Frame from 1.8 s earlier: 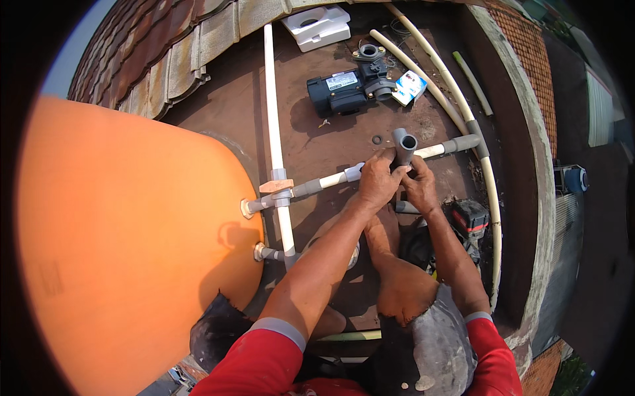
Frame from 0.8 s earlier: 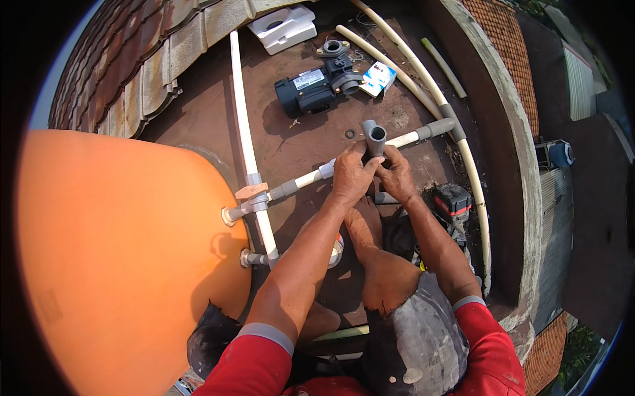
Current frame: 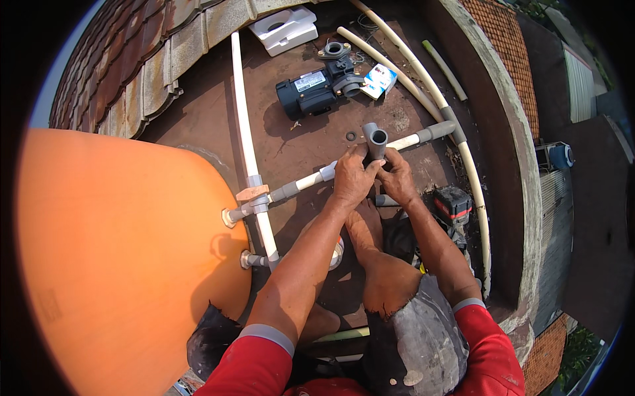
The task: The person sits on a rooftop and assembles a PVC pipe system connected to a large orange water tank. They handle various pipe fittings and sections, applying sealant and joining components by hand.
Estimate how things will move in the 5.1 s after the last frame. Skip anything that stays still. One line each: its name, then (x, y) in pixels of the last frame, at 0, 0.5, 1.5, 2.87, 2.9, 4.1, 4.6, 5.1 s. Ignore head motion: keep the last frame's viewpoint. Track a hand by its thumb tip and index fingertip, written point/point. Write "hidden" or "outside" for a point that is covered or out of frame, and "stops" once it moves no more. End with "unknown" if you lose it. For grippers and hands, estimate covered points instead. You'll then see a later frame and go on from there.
grey PVC tee fitting: (376, 142) (377, 141) (364, 140) (355, 208) (353, 208) (355, 205) (360, 203) (366, 200)
small grey PVC elbow fitting: hidden hidden (382, 156) (383, 181) (381, 181) (385, 180) (390, 179) (392, 178)
left hand: (383, 162)/(373, 151) (384, 162)/(373, 151) (371, 163)/(361, 157) (369, 219)/(366, 201) (368, 219)/(364, 201) (369, 218)/(360, 197) (375, 215)/(359, 197) (381, 210)/(361, 195)
right hand: (372, 166)/(375, 153) (372, 166)/(375, 153) (373, 166)/(375, 152) (381, 178)/(387, 176) (380, 178)/(386, 177) (382, 176)/(386, 176) (387, 175)/(390, 178) (389, 173)/(392, 176)

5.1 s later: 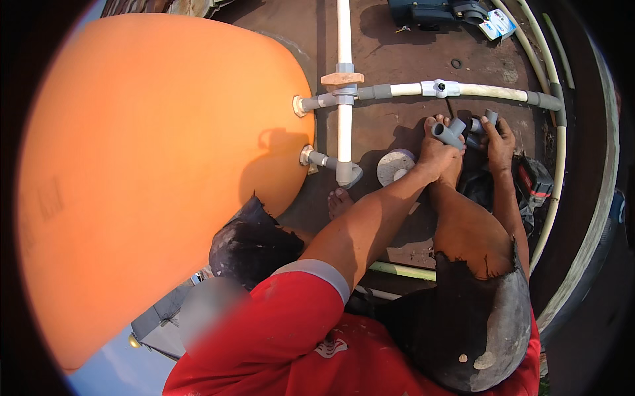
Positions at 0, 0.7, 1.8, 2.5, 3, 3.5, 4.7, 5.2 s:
grey PVC tee fitting: (449, 134) (448, 133) (453, 131) (187, 55) (186, 87) (183, 89) (178, 97) (178, 93)
small grey PVC elbow fitting: (484, 123) (481, 121) (510, 129) (411, 392) hidden hidden hidden hidden
left hand: (462, 150)/(445, 126) (455, 145)/(448, 129) (457, 148)/(438, 118) (243, 64)/(239, 59) (209, 73)/(217, 70) (209, 73)/(216, 70) (201, 76)/(207, 78) (199, 71)/(208, 72)
right hand: (483, 116)/(483, 121) (482, 115)/(483, 121) (520, 125)/(511, 116) (417, 380)/(400, 395) (399, 311)/(394, 307) (398, 311)/(402, 305) (396, 310)/(393, 298) (404, 312)/(399, 306)

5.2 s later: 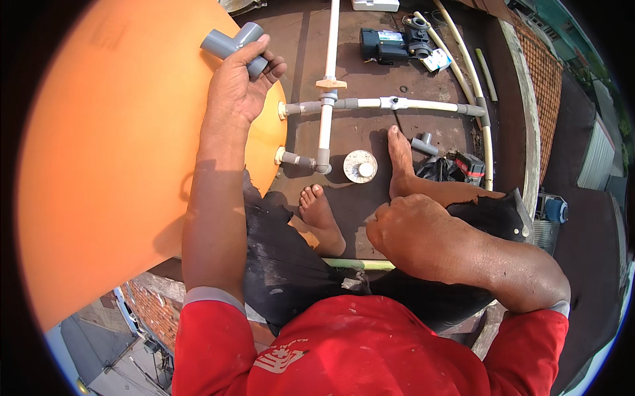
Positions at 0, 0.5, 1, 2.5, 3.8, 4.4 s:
right hand: (403, 243)/(396, 241) (401, 240)/(399, 237) (400, 238)/(398, 237) (382, 247)/(367, 219) (402, 249)/(370, 226) (401, 243)/(397, 236)

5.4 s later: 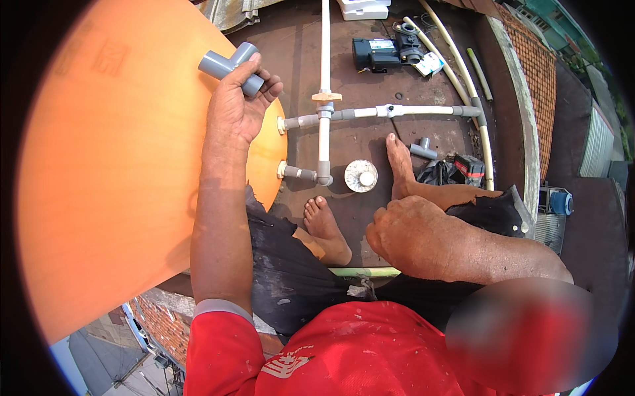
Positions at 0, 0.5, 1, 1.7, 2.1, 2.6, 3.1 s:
grey PVC tee fitting: (231, 68) (252, 64) (357, 92) (467, 105) (501, 115) (421, 143) (420, 148)
small grey PVC elbow fitting: hidden hidden (385, 119) (490, 133) (522, 141) (437, 147) (436, 151)
left hand: (255, 58)/(257, 62) (267, 50)/(286, 62) (369, 79)/(402, 82) (307, 65)/(306, 75) (309, 86)/(313, 96) (315, 83)/(323, 92) (314, 82)/(325, 92)
right hand: (405, 245)/(399, 243) (390, 209)/(386, 201) (388, 129)/(397, 110) (527, 57)/(525, 57) (499, 136)/(501, 127) (430, 155)/(431, 145) (429, 160)/(432, 148)

